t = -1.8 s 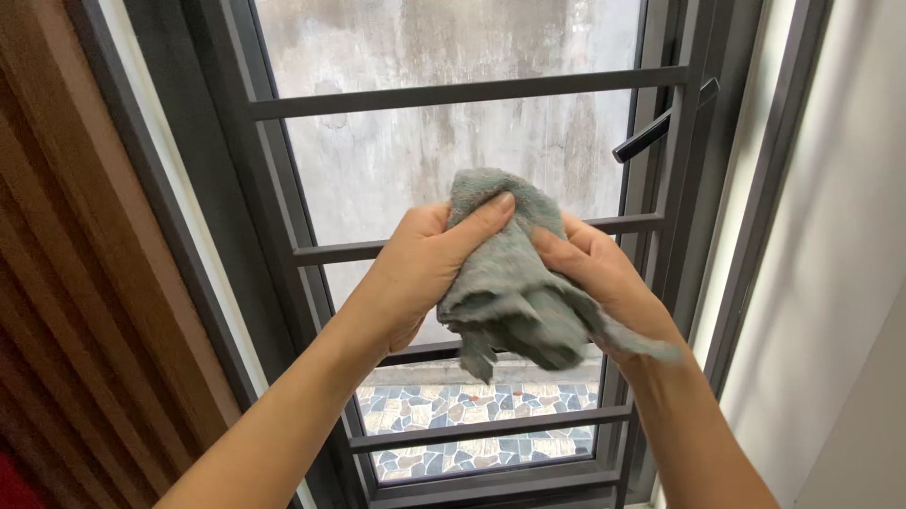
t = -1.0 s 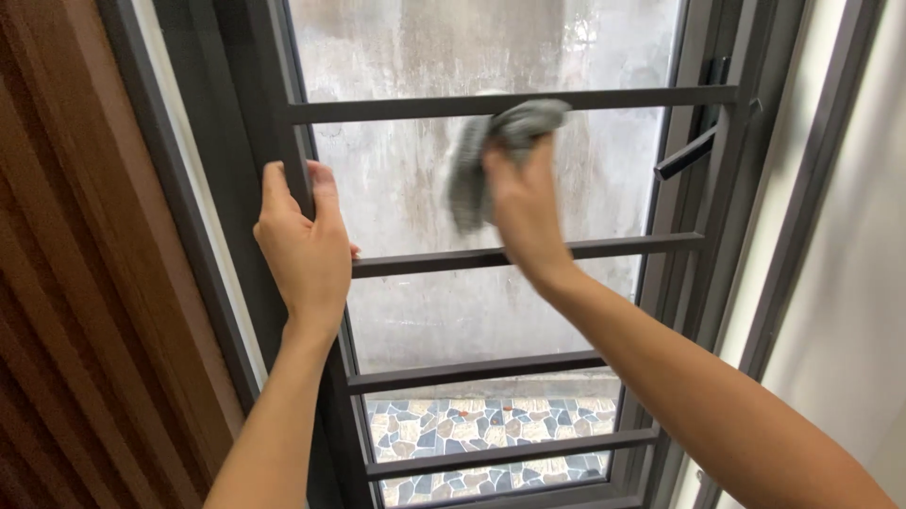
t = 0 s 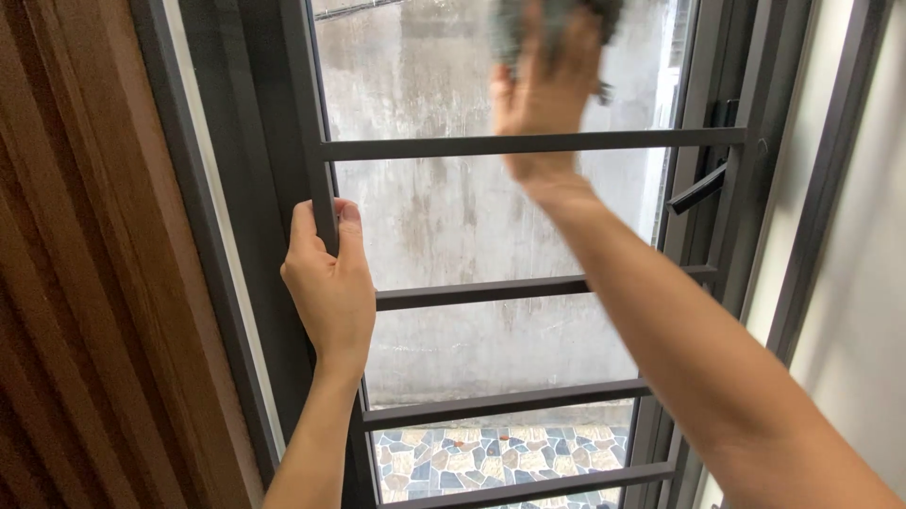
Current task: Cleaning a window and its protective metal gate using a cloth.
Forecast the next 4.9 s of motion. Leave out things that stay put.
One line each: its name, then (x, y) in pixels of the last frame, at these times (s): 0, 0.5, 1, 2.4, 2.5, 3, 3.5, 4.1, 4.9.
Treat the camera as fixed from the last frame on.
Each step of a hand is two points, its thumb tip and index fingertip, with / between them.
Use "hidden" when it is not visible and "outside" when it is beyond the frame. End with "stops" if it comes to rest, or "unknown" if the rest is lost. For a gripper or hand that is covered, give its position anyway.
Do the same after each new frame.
gray-green cleaning cloth: (555, 28) (441, 6) outside (629, 49) (592, 65) (558, 47) (491, 25) (570, 69) outside
left hand: (347, 203)/(355, 218) (346, 215)/(353, 225) (350, 209)/(357, 221) (340, 217)/(347, 229) (341, 217)/(346, 229) (351, 221)/(355, 233) (354, 220)/(363, 230) (347, 221)/(354, 232) (347, 225)/(354, 237)
right hand: (502, 66)/(539, 15) (432, 53)/outside outside (571, 80)/(624, 29) (534, 107)/(580, 49) (532, 81)/(553, 26) (424, 51)/outside (547, 129)/(555, 69) (697, 3)/outside

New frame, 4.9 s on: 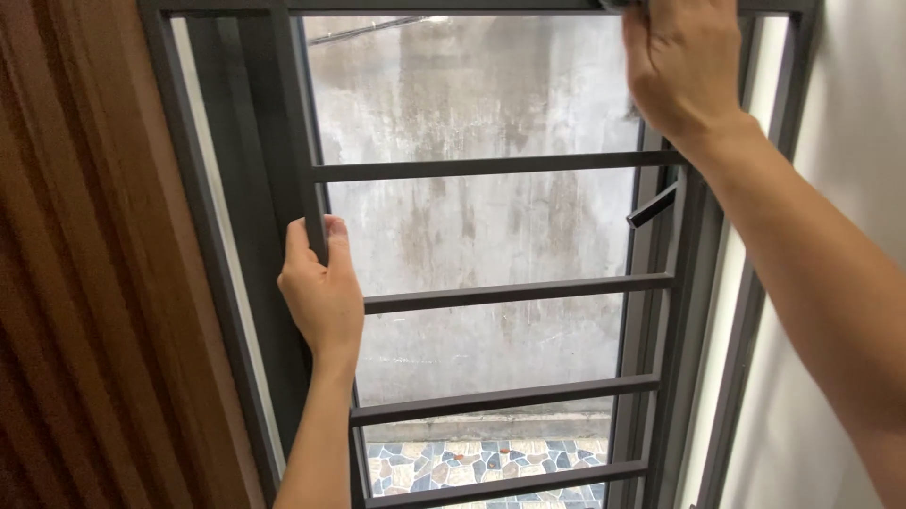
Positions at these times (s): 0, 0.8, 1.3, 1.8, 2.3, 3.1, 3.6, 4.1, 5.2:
gray-green cleaning cloth: (617, 4) (332, 22) (623, 32) (345, 11) (309, 19) (614, 39) (516, 32) (402, 24) (457, 155)
left hand: (334, 222)/(342, 234) (330, 229)/(334, 238) (334, 226)/(341, 239) (326, 229)/(331, 235) (329, 232)/(329, 247) (329, 227)/(331, 252) (331, 229)/(337, 243) (327, 237)/(329, 259) (319, 226)/(322, 248)
right hand: (647, 18)/(632, 14) (384, 36)/(352, 9) (657, 45)/outside (398, 21)/(368, 5) (366, 35)/(337, 11) (648, 36)/(635, 45) unknown

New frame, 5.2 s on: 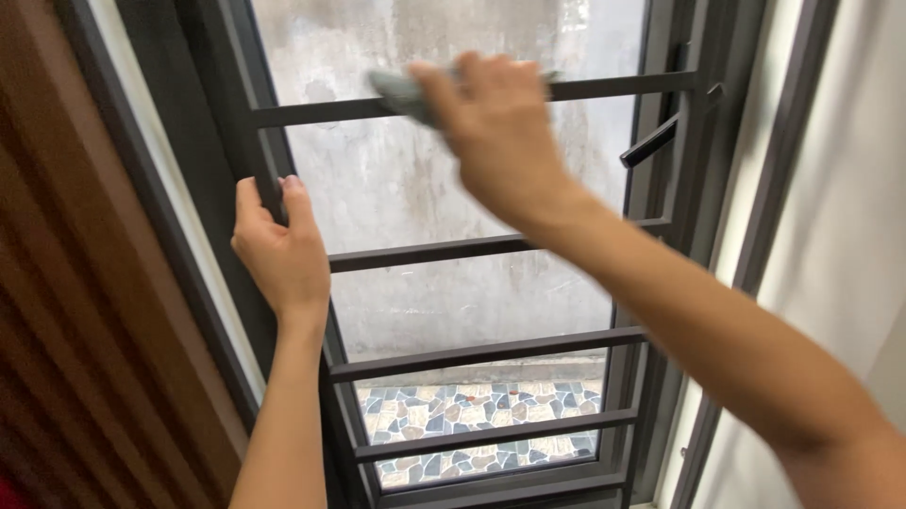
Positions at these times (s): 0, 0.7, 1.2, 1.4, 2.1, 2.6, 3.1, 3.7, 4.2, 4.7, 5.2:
gray-green cleaning cloth: (432, 92) (450, 91) (586, 125) (644, 139) (385, 239) (493, 309) (596, 222) (505, 141) (387, 219) (437, 179) (488, 138)
left hand: (287, 178)/(295, 202) (280, 178)/(288, 195) (284, 175)/(295, 190) (288, 172)/(298, 190) (286, 176)/(294, 189) (280, 179)/(292, 196) (297, 172)/(298, 156) (293, 173)/(308, 193) (298, 175)/(309, 194) (305, 176)/(318, 198) (305, 179)/(317, 199)
right hand: (458, 111)/(420, 70) (485, 104)/(444, 64) unknown

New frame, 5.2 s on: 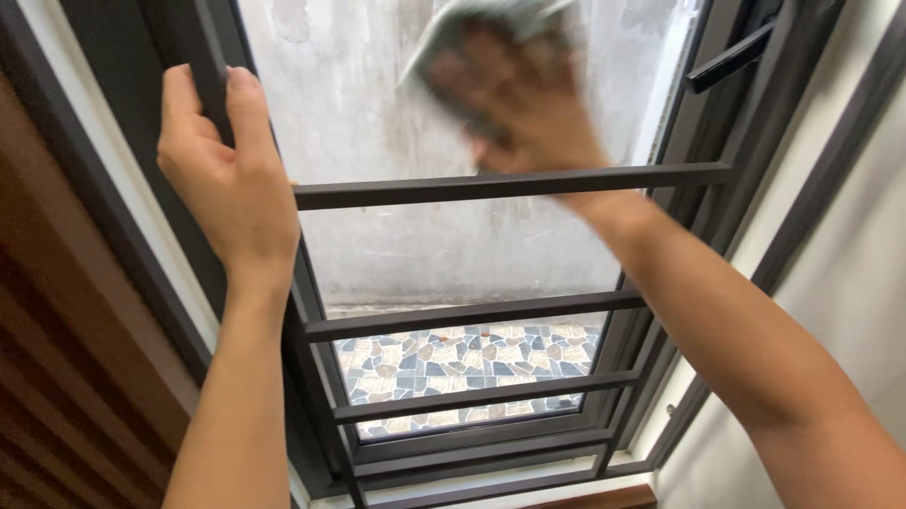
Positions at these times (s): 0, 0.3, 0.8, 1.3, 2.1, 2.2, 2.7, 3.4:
gray-green cleaning cloth: (488, 54) (554, 85) (479, 10) (332, 100) (550, 171) (579, 197) (453, 268) (360, 235)
left hand: (233, 79)/(254, 112) (231, 71)/(248, 104) (218, 73)/(266, 107) (156, 78)/(264, 107) (163, 94)/(231, 134) (169, 85)/(227, 160) (184, 101)/(242, 142) (189, 105)/(246, 122)
right hand: (474, 137)/(449, 77) (500, 150)/(516, 97) (452, 8)/outside (315, 195)/(281, 128) (567, 206)/(525, 176) (572, 242)/(544, 218) (495, 296)/(440, 291) (379, 271)/(331, 255)

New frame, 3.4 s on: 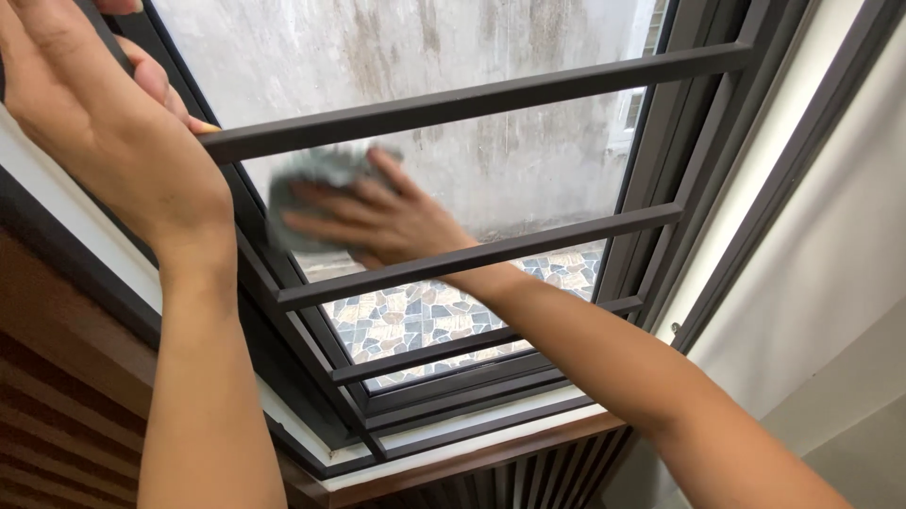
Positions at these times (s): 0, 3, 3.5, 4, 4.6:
gray-green cleaning cloth: (328, 195) (667, 25) (620, 287) (651, 184) (699, 152)
right hand: (356, 232)/(298, 221) (660, 53)/outside (581, 313)/(595, 278) (599, 222)/(630, 182) (631, 192)/(680, 153)

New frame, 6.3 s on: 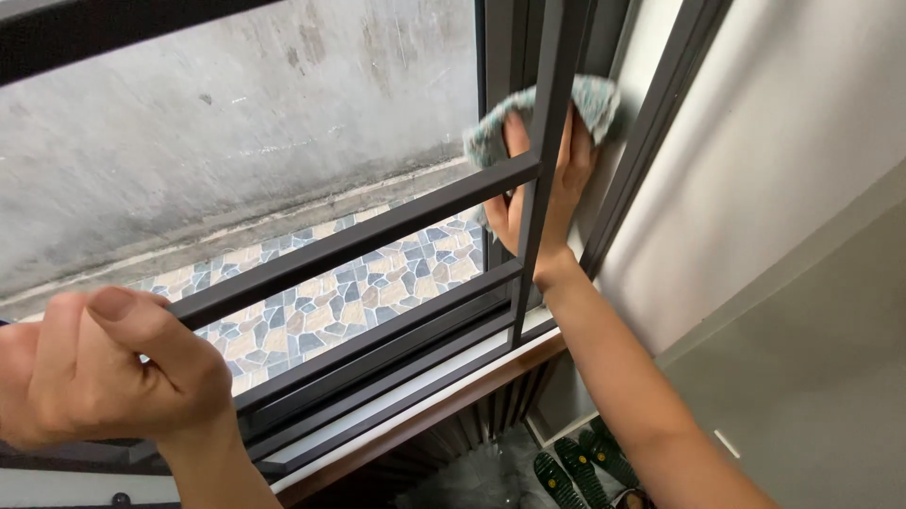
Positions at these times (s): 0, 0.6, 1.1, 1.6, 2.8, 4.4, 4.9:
gray-green cleaning cloth: (538, 120) (549, 253) (529, 294) (533, 325) (417, 393) (525, 410) (546, 411)
dark-framed glass window sash: (262, 99) (262, 99) (262, 99) (262, 99) (262, 99) (262, 99) (203, 247)
left hand: (87, 303)/(156, 340) (66, 268)/(131, 326) (53, 239)/(111, 310) (8, 241)/(87, 301) (65, 247)/(95, 305) unknown
right hand: (485, 171)/(508, 120) (511, 284)/(509, 255) (540, 321)/(522, 291) (540, 336)/(525, 311) (422, 433)/(393, 394) (546, 406)/(516, 386) (562, 410)/(534, 377)

